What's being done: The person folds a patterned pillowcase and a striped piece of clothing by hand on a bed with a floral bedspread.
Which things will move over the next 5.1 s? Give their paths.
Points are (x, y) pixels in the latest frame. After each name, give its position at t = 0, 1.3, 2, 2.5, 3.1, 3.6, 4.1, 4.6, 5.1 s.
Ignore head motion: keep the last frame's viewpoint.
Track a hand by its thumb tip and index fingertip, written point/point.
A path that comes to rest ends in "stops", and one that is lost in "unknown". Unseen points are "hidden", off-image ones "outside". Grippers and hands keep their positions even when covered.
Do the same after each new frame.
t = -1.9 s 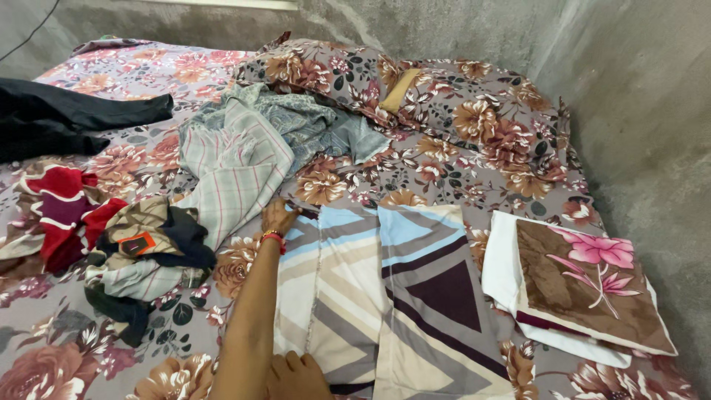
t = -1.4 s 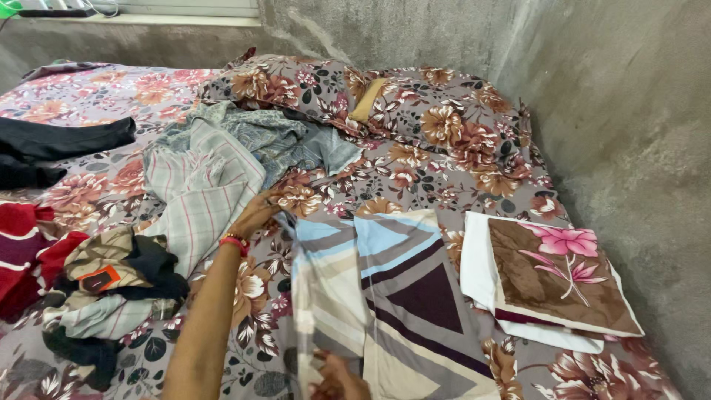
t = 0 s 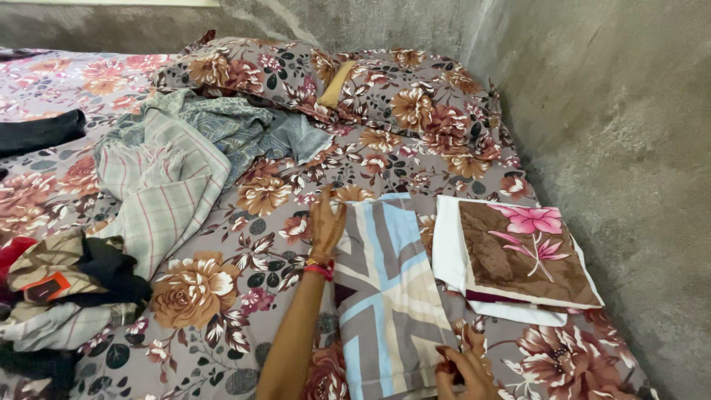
blue, grey and purple geometric pillowcase: (391, 294) (388, 293) (385, 294) (381, 298) (380, 295) (376, 297) (377, 294) (381, 303) (381, 300)
left hand: (342, 201)/(326, 182) (354, 222)/(352, 205) (385, 243)/(375, 217) (363, 305)/(366, 279) (364, 312)/(366, 282) (373, 321)/(376, 290) (330, 322)/(343, 292) (325, 312)/(350, 289) (330, 319)/(350, 297)
right hand: (446, 367)/(444, 352) (358, 335)/(366, 311) (372, 328)/(415, 297) outside/(358, 363) (359, 397)/(339, 386) (371, 392)/(364, 375) (453, 313)/(432, 292) (437, 301)/(415, 284) (436, 299)/(413, 287)

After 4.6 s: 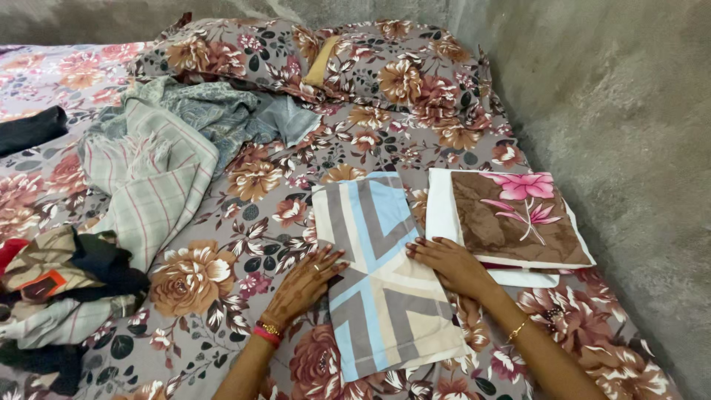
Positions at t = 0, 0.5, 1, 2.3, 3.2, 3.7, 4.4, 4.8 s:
blue, grey and purple geometric pillowcase: (378, 272) (377, 269) (375, 292) (366, 244) (365, 238) (363, 234) stops
left hand: (323, 285)/(346, 261) (328, 291)/(347, 269) (319, 320)/(337, 299) (323, 252)/(312, 257) (366, 225)/(354, 202) (364, 223)/(351, 198) (360, 223)/(346, 196) (355, 221)/(340, 196)
right hand: (432, 267)/(410, 252) (432, 265)/(408, 254) (433, 305)/(414, 295) (404, 237)/(418, 246) (373, 221)/(382, 199) (372, 221)/(382, 199) (381, 230)/(398, 207) (390, 221)/(405, 203)

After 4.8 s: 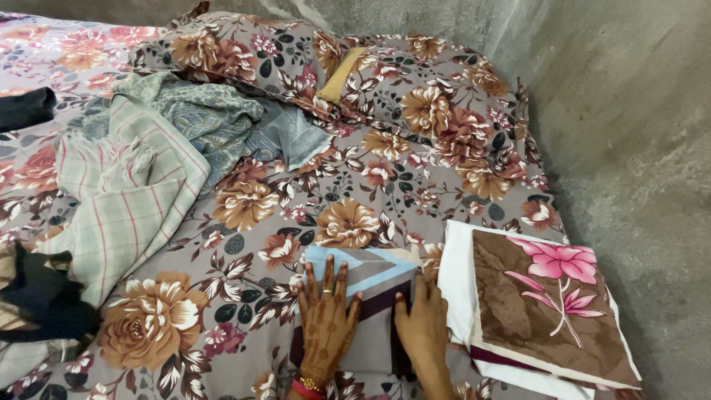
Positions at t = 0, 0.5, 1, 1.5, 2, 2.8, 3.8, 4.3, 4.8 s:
blue, grey and purple geometric pillowcase: (361, 311) (366, 317) (367, 314) (425, 334) (560, 323) (563, 318) (555, 315) (555, 312) (551, 308)
left hand: (357, 296)/(343, 264) (325, 299)/(311, 274) (319, 291)/(304, 273) (365, 305)/(353, 275) (505, 297)/(493, 275) (548, 308)/(539, 270) (540, 308)/(534, 271) stops
right hand: (399, 296)/(421, 274) (411, 302)/(424, 271) (415, 308)/(417, 278) (483, 314)/(490, 282) (612, 313)/(619, 287) (555, 297)/(578, 273) (548, 297)/(569, 273) (547, 295)/(568, 270) (544, 290)/(565, 265)

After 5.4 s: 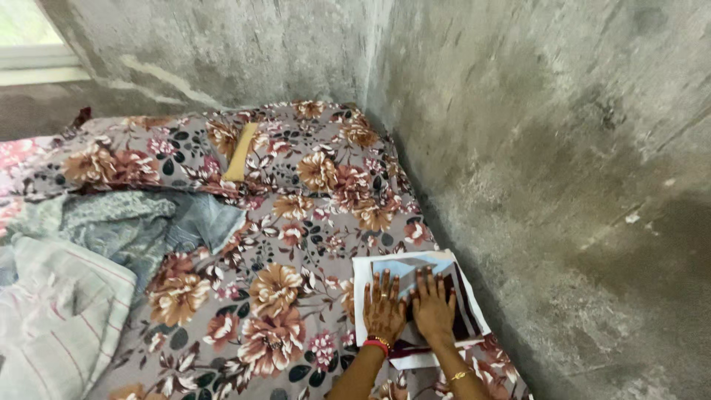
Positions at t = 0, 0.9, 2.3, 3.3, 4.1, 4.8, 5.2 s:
dark pillowcase with square patterns: outside outside outside (267, 346) (261, 341) (250, 307) (223, 355)
left hand: (403, 298)/(396, 275) outside/(74, 374) outside (167, 323)/(174, 298) (193, 336)/(166, 291) (118, 379)/(115, 365) (140, 339)/(149, 321)
right hand: (414, 295)/(422, 275) (150, 382)/(151, 336) outside (241, 309)/(242, 286) (239, 296)/(229, 292) (298, 217)/(297, 214) (209, 324)/(196, 300)

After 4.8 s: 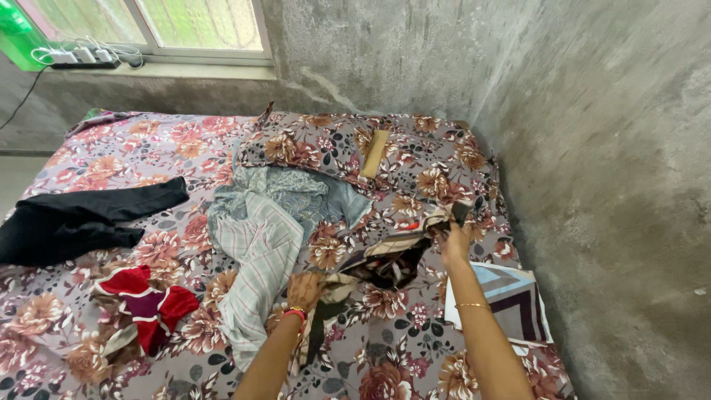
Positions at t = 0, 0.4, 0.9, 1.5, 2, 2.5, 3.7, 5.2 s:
dark pillowcase with square patterns: (378, 264) (356, 290) (358, 301) (351, 286) (364, 246) (362, 286) (368, 295) (370, 297)
left hand: (329, 282)/(324, 273) (353, 263)/(354, 255) (339, 243)/(341, 238) (306, 248)/(312, 238) (296, 222)/(299, 209) (283, 322)/(290, 313) (296, 334)/(291, 336) (280, 331)/(282, 324)
right hand: (453, 217)/(451, 215) (388, 267)/(381, 251) (383, 293)/(378, 292) (402, 279)/(406, 283) (436, 243)/(439, 238) (416, 340)/(416, 333) (421, 318)/(430, 300) (457, 327)/(454, 321)

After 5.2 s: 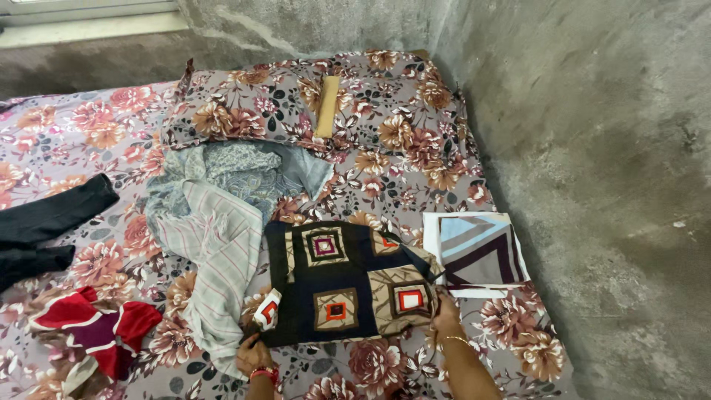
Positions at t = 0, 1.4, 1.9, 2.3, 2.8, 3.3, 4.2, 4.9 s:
dark pillowcase with square patterns: (347, 282) (344, 279) (342, 277) (341, 277) (326, 258) (335, 274) (349, 301) (344, 291)
left hand: (257, 338)/(258, 330) (252, 336)/(252, 328) (252, 327)/(251, 318) (237, 335)/(229, 325) (205, 294)/(190, 288) (206, 343)/(190, 337) (241, 374)/(226, 364) (308, 333)/(299, 321)
right hand: (440, 289)/(437, 283) (411, 288)/(410, 268) (422, 275)/(427, 281) (451, 285)/(455, 283) (470, 230)/(469, 221) (474, 275)/(469, 266) (447, 329)/(450, 323) (384, 310)/(386, 301)

